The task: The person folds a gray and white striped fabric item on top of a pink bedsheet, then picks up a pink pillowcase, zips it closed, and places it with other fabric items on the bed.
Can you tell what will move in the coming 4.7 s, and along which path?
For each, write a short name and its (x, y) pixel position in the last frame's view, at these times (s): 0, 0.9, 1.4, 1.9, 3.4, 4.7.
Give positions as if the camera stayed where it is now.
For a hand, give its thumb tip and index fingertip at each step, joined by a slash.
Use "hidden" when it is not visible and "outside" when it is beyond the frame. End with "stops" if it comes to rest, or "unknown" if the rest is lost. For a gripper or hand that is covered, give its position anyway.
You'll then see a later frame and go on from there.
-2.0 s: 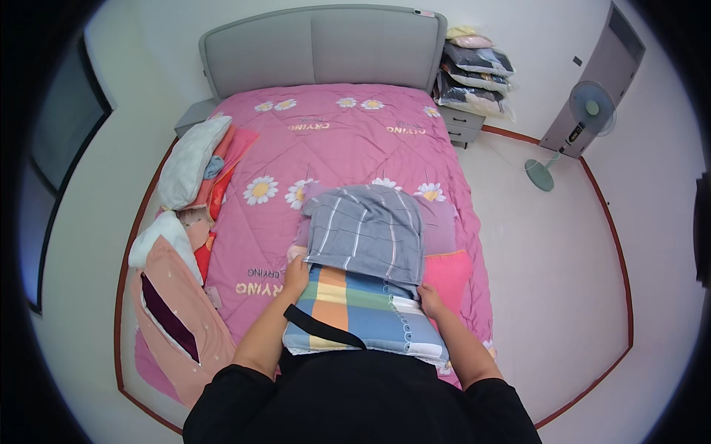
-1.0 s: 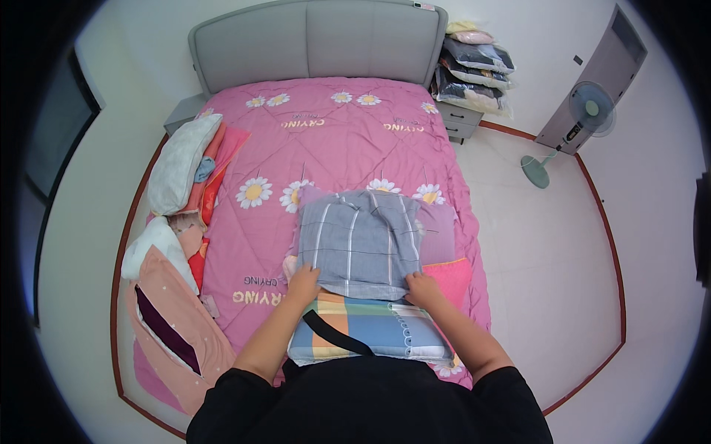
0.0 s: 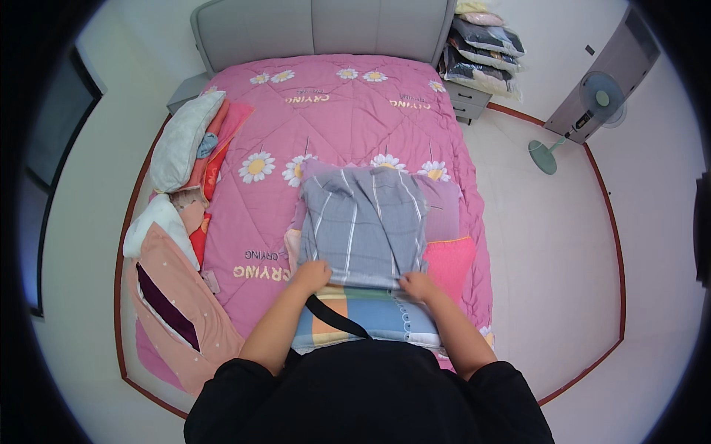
gray striped pillowcase: (363, 228) (360, 217) (365, 222) (365, 222) (349, 220) (333, 158)
multicolored plaid pillow: (364, 311) (359, 294) (363, 301) (361, 296) (367, 307) (381, 275)
left hand: (329, 270)/(323, 271) (325, 260)/(327, 252) (341, 263)/(336, 254) (336, 261)/(335, 254) (372, 252)/(372, 238) (349, 193)/(346, 186)
right hand: (401, 278)/(403, 277) (389, 255)/(387, 250) (387, 275)/(390, 260) (398, 258)/(398, 254) (387, 250)/(387, 240) (369, 189)/(363, 175)

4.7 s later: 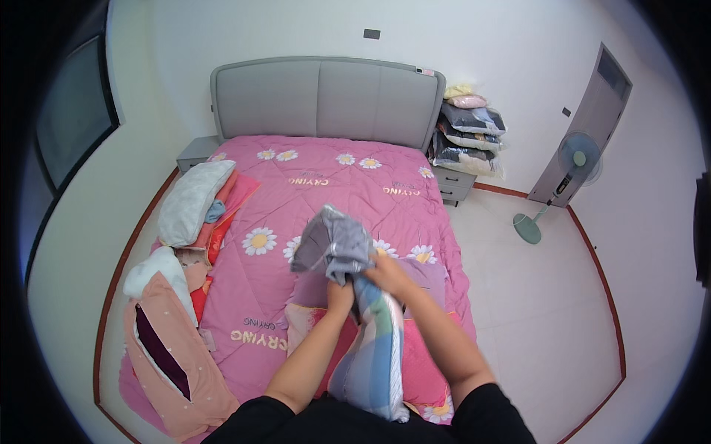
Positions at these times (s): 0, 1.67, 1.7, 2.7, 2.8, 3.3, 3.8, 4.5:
gray striped pillowcase: (336, 244) (368, 276) (367, 276) (378, 285) (379, 284) (387, 285) (394, 291) (353, 272)
multicolored plaid pillow: (373, 344) (370, 357) (369, 357) (374, 364) (375, 363) (380, 364) (378, 366) (354, 356)
left hand: (347, 275)/(345, 268) (360, 299)/(362, 288) (361, 299)/(363, 289) (365, 307)/(366, 296) (362, 309)/(366, 297) (387, 330)/(391, 313) (376, 324)/(387, 311) (334, 302)/(328, 288)
right hand: (365, 272)/(361, 261) (393, 322)/(387, 300) (394, 322)/(389, 295) (400, 333)/(391, 322) (398, 330)/(391, 315) (408, 307)/(407, 300) (408, 336)/(412, 316) (373, 307)/(374, 285)

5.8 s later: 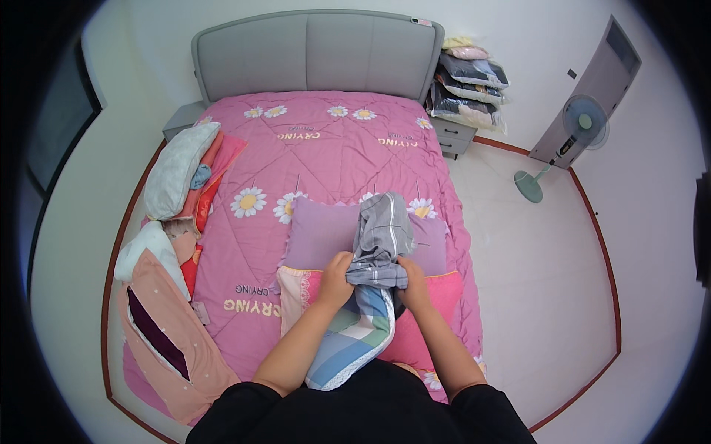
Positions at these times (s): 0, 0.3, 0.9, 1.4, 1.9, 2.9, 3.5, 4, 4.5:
gray striped pillowcase: (380, 240) (377, 249) (387, 247) (386, 260) (391, 261) (376, 251) (378, 263) (368, 266) (370, 258)
multicolored plaid pillow: (358, 333) (353, 340) (358, 336) (358, 341) (359, 344) (352, 334) (352, 339) (346, 340) (346, 342)
left hand: (355, 271)/(355, 257) (353, 273)/(352, 254) (358, 281)/(362, 262) (359, 277)/(359, 267) (365, 290)/(366, 266) (346, 285)/(338, 267) (349, 288)/(344, 263) (341, 287)/(335, 263) (345, 289)/(338, 266)
right hand: (397, 281)/(399, 258) (382, 302)/(376, 296) (400, 290)/(402, 263) (393, 293)/(387, 289) (388, 308)/(400, 290) (379, 285)/(379, 271) (391, 245)/(392, 247) (379, 258)/(382, 259) (388, 253)/(389, 259)

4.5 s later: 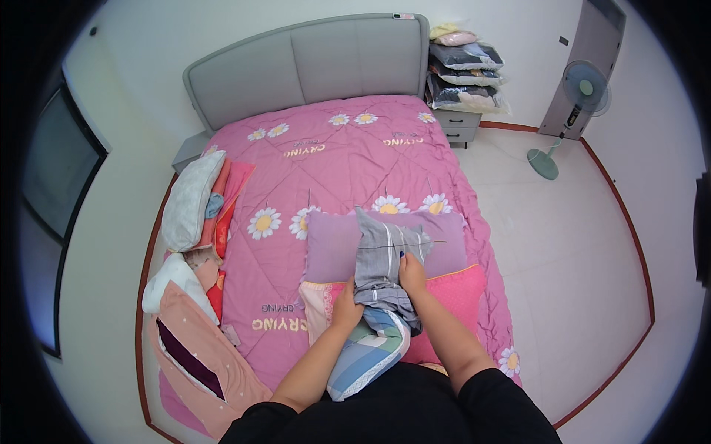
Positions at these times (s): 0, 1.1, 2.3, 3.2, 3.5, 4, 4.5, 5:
gray striped pillowcase: (384, 264) (402, 264) (417, 265) (401, 281) (394, 285) (406, 278) (406, 296) (416, 282)
multicolored plaid pillow: (370, 350) (376, 353) (378, 346) (359, 365) (357, 362) (352, 356) (322, 320) (319, 284)
left hand: (363, 298)/(353, 277) (375, 304)/(372, 288) (374, 310)/(385, 294) (365, 326)/(371, 321) (368, 330)/(372, 321) (377, 319)/(377, 316) (325, 289)/(329, 286) (370, 297)/(353, 288)
right hand: (402, 256)/(405, 262) (404, 315)/(407, 292) (444, 249)/(441, 258) (433, 245)/(420, 233) (407, 267)/(394, 260) (434, 266)/(426, 256) (447, 283)/(442, 258) (432, 270)/(445, 246)

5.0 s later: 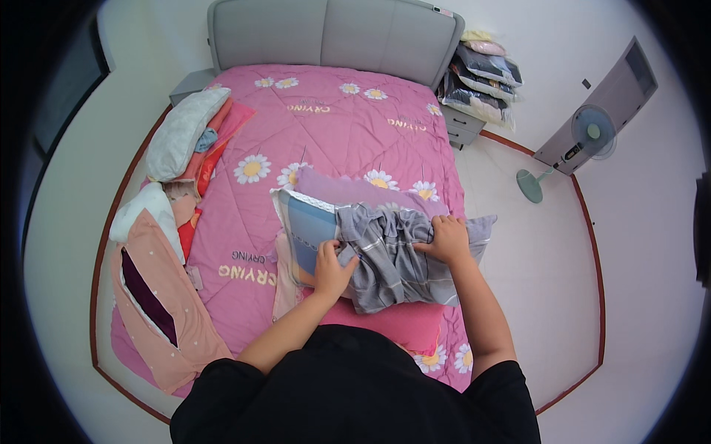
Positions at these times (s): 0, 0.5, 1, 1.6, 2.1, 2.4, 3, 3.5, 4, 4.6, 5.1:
gray striped pillowcase: (400, 255) (383, 243) (385, 265) (387, 280) (390, 279) (388, 278) (376, 285) (386, 247) (375, 254) (395, 251) (405, 246)
multicolored plaid pillow: (312, 233) (313, 190) (310, 255) (316, 268) (316, 268) (316, 268) (304, 268) (272, 246) (279, 232) (325, 301) (352, 308)
left hand: (356, 259)/(340, 247) (261, 215)/(263, 215) (264, 262)/(272, 262) (288, 260)/(284, 254) (341, 281)/(335, 276) (341, 299)/(338, 294) (319, 296)/(319, 294) (330, 250)/(318, 238) (344, 251)/(330, 220) (365, 288)/(354, 274) (374, 262)/(372, 266)
right hand: (420, 247)/(437, 227) (449, 241)/(470, 230) (415, 292)/(421, 282) (416, 280)/(422, 285) (400, 286)/(403, 287) (410, 261)/(418, 251) (372, 262)/(387, 247) (387, 250)/(405, 238) (375, 260)/(391, 252) (416, 243)/(445, 235) (413, 242)/(426, 227)

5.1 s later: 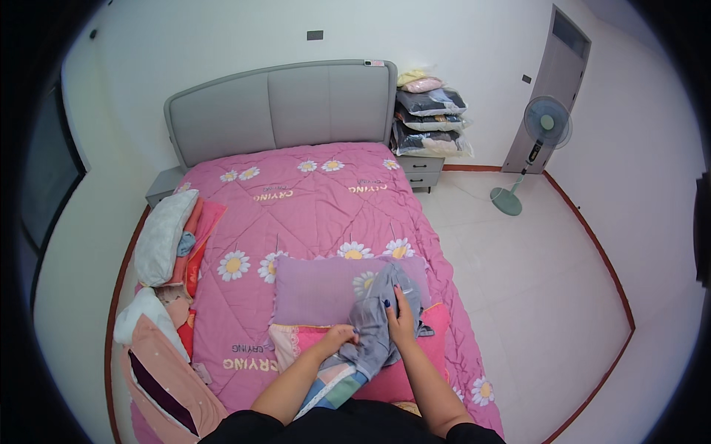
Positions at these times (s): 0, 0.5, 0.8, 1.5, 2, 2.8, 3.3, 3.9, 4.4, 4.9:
left hand: (356, 335)/(355, 339) (360, 327)/(363, 311) (354, 323)/(357, 317) (347, 322)/(348, 314) (356, 328)/(361, 313) (344, 323)/(349, 321) (352, 328)/(355, 323) (339, 314)/(343, 314) (339, 308)/(345, 312) (336, 316)/(340, 312)
right hand: (388, 308)/(396, 290) (392, 316)/(397, 303) (397, 313)/(399, 310) (379, 329)/(379, 328) (372, 348)/(371, 349) (387, 321)/(388, 318) (365, 346)/(371, 346) (384, 329)/(390, 319) (378, 328)/(379, 331) (395, 324)/(393, 329)

